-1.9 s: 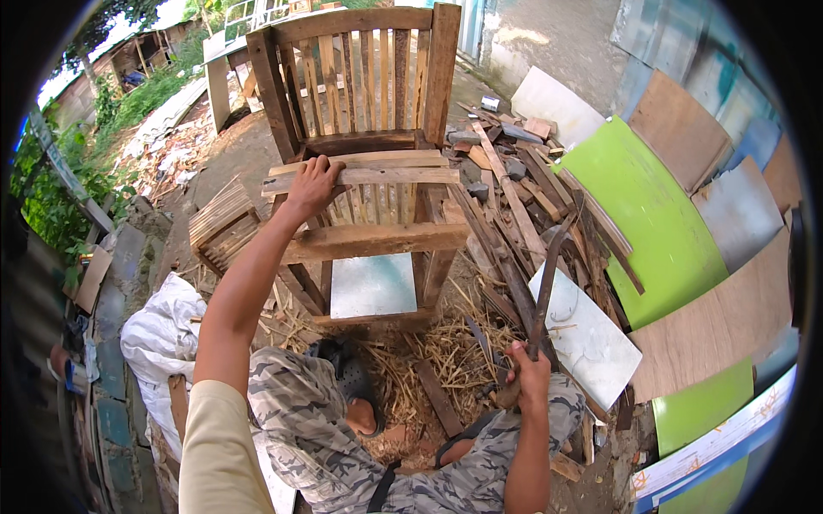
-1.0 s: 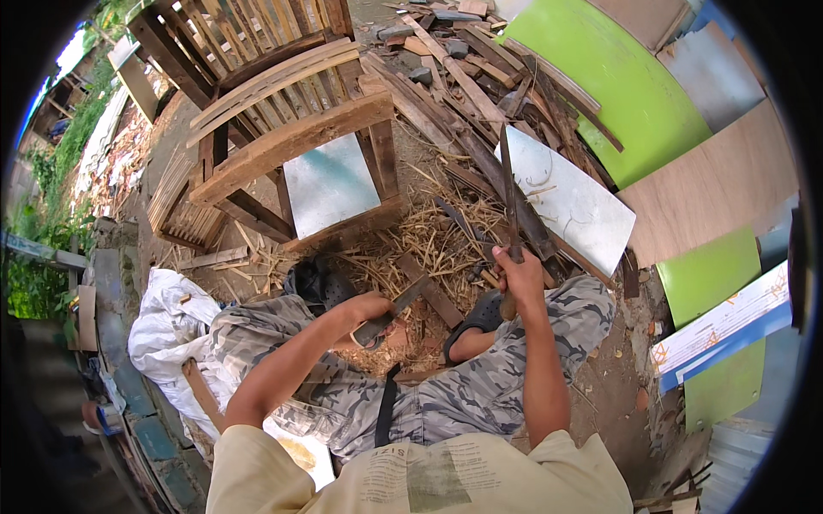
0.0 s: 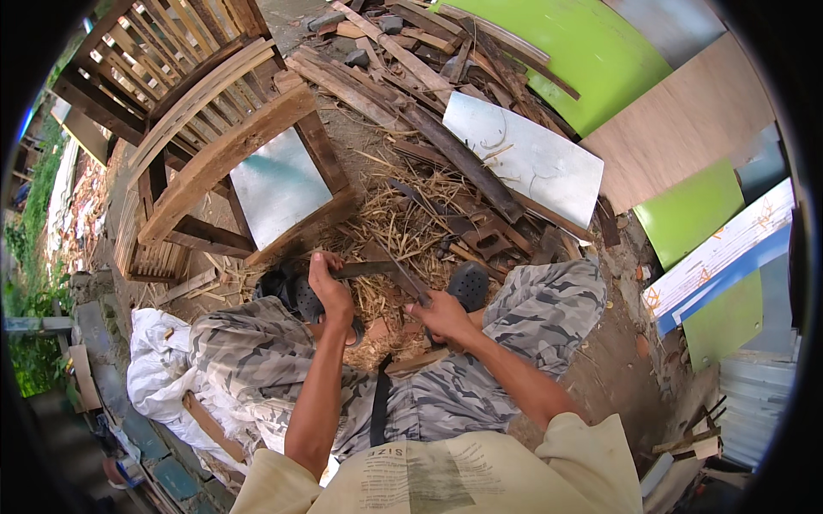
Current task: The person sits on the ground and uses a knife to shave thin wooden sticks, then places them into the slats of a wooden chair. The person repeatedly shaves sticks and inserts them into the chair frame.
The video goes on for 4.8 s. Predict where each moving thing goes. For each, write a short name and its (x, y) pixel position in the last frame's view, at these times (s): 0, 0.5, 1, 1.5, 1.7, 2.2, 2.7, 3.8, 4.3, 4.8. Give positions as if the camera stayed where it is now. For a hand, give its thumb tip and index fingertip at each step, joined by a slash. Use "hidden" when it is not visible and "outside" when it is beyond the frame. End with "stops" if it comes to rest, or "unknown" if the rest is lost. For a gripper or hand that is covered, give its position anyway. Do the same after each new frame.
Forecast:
long dark machete: (408, 279) (380, 288) (370, 289) (361, 285) (345, 287) (358, 286) (375, 288) (358, 287) (412, 283) (410, 287)
thin wooden slat: (356, 269) (361, 266) (353, 270) (356, 271) (350, 271) (349, 270) (351, 269) (348, 264) (352, 261) (338, 263)
left hand: (318, 253)/(332, 264) (320, 253)/(336, 256) (306, 267)/(313, 267) (308, 268)/(318, 269) (299, 270)/(310, 269) (301, 268)/(311, 268) (302, 268)/(314, 268) (303, 262)/(315, 262) (303, 256)/(314, 257) (288, 256)/(300, 257)
right hand: (409, 308)/(425, 307) (390, 320)/(402, 319) (399, 320)/(409, 320) (393, 318)/(402, 316) (386, 318)/(396, 316) (392, 317)/(403, 316) (393, 315)/(403, 314) (402, 315)/(410, 310) (426, 305)/(432, 306) (425, 314)/(429, 316)

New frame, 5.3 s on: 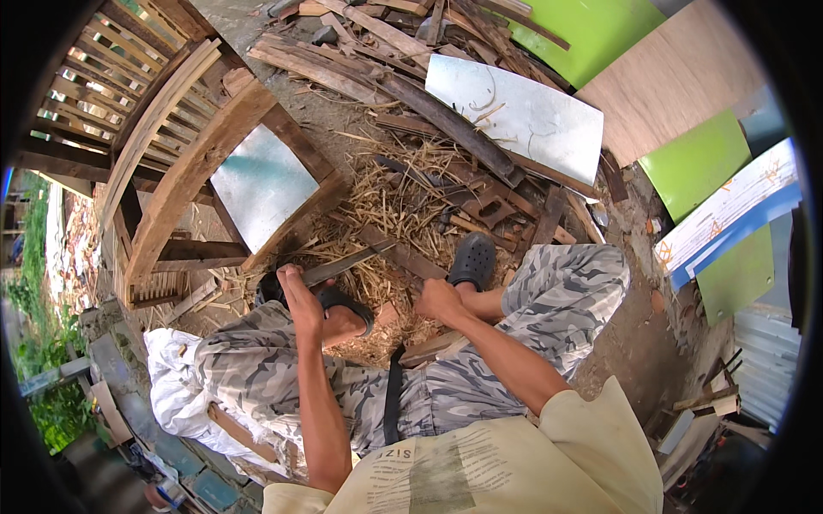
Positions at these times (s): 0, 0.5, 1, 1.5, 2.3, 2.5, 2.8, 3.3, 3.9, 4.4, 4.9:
long dark machete: (405, 267) (350, 280) (394, 265) (371, 268) (414, 268) (407, 265) (384, 275) (355, 275) (393, 266) (397, 264) (360, 271)
right hand: (420, 301)/(428, 298) (392, 306)/(402, 302) (413, 294)/(423, 290) (413, 291)/(422, 288) (427, 293)/(432, 294) (426, 292)/(432, 294) (398, 298)/(406, 293) (390, 302)/(400, 295) (415, 296)/(424, 295) (413, 294)/(422, 292) (404, 299)/(413, 295)

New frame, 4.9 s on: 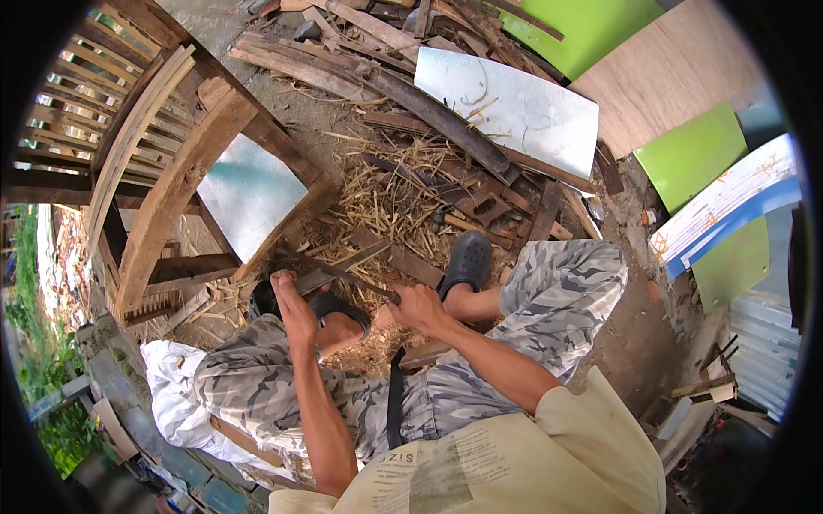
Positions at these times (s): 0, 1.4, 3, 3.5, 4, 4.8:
long dark machete: (352, 279) (415, 269) (485, 171) (450, 193) (362, 274) (361, 279)
thin wooden slat: (334, 269) (331, 269) (378, 275) (362, 271) (363, 272) (344, 272)
left hand: (280, 281)/(295, 276) (269, 275)/(287, 269) (332, 231)/(349, 219) (333, 260)/(344, 261) (303, 267)/(324, 280) (270, 278)/(291, 286)
right hand: (399, 304)/(407, 299) (429, 296)/(436, 296) (453, 226)/(450, 224) (439, 240)/(442, 243) (381, 308)/(393, 304) (393, 307)/(400, 304)

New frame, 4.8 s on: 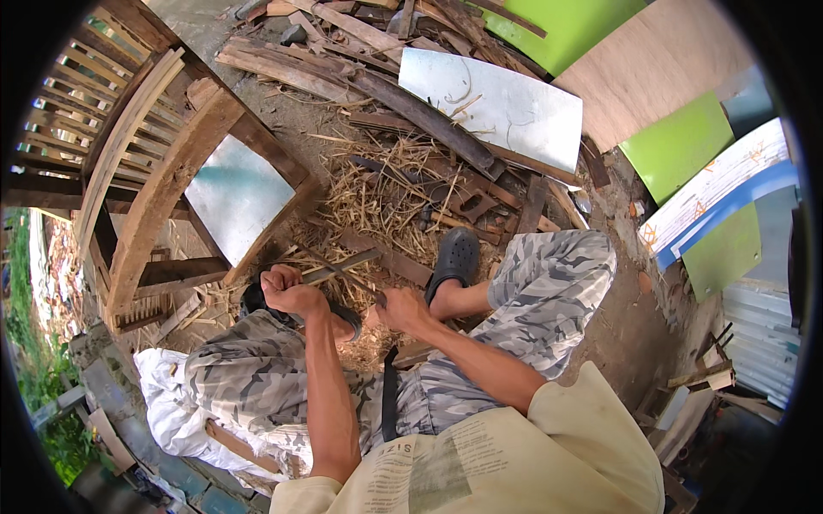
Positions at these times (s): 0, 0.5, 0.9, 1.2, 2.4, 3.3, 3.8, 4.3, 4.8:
long dark machete: (350, 278) (371, 279) (382, 270) (375, 277) (414, 270) (338, 274) (351, 275) (375, 267) (404, 271)
right hand: (382, 304)/(389, 302) (394, 305)/(401, 303) (406, 302)/(414, 298) (404, 306)/(413, 305) (434, 303)/(439, 301) (378, 304)/(388, 301) (376, 303)/(385, 303) (401, 298)/(409, 296) (420, 300)/(426, 299)

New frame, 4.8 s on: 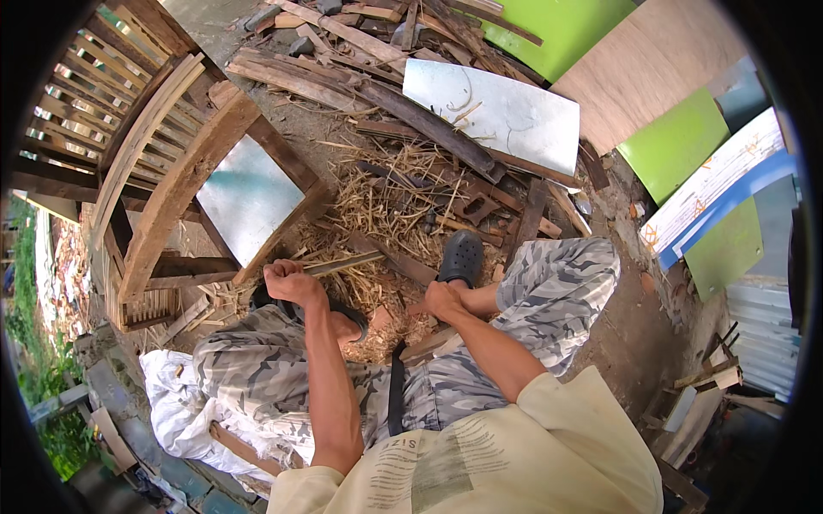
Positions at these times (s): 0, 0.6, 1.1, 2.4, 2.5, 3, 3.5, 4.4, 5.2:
long dark machete: (408, 274) (452, 176) (514, 90) (381, 133) (376, 184) (361, 274) (334, 273) (355, 274) (356, 274)
thin wooden slat: (334, 266) (330, 241) (387, 187) (336, 260) (335, 261) (336, 262) (329, 261) stops
left hand: (265, 268)/(282, 279) (215, 299)/(235, 307) (268, 257)/(285, 249) (315, 259)/(317, 256) (308, 261)/(314, 265) (307, 264)/(317, 285) (294, 261)/(312, 281) (287, 258)/(304, 281) (289, 259)/(304, 282)
right hand: (424, 301)/(430, 300) (432, 206)/(434, 225) (472, 128)/(475, 140) (394, 202)/(410, 204) (387, 233)/(403, 236) (377, 304)/(387, 302) (381, 302)/(388, 296) (393, 301)/(399, 295) (389, 297)/(391, 290)

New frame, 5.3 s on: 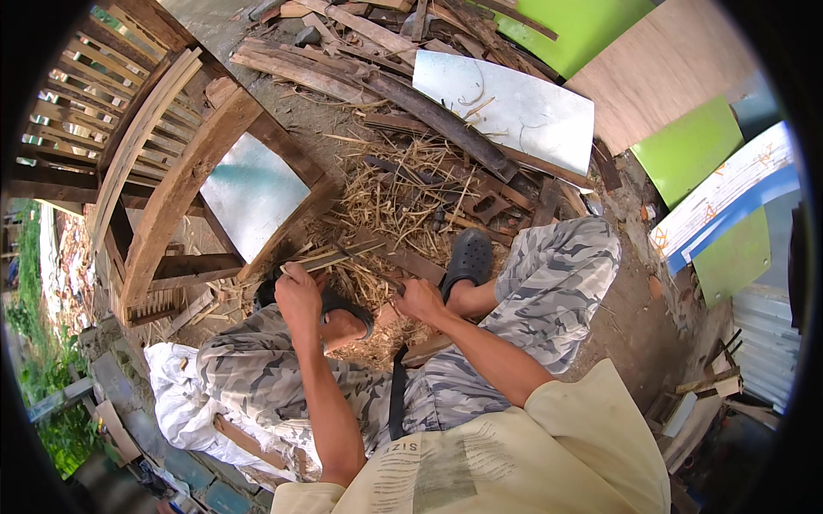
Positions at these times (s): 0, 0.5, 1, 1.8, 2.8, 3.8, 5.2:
long dark machete: (373, 272) (347, 278) (402, 263) (369, 275) (408, 265) (411, 267) hidden
thin wooden slat: (331, 258) (325, 262) (327, 261) (329, 261) (330, 255) (337, 256) (155, 177)
left hand: (290, 260)/(309, 284) (279, 267)/(302, 291) (284, 262)/(307, 286) (289, 264)/(307, 291) (288, 257)/(308, 283) (293, 261)/(311, 289) (109, 273)/(104, 262)
right hand: (396, 298)/(402, 293) (392, 303)/(400, 301) (418, 296)/(423, 291) (402, 297)/(409, 293) (417, 299)/(425, 294) (423, 298)/(430, 297) (440, 282)/(448, 289)

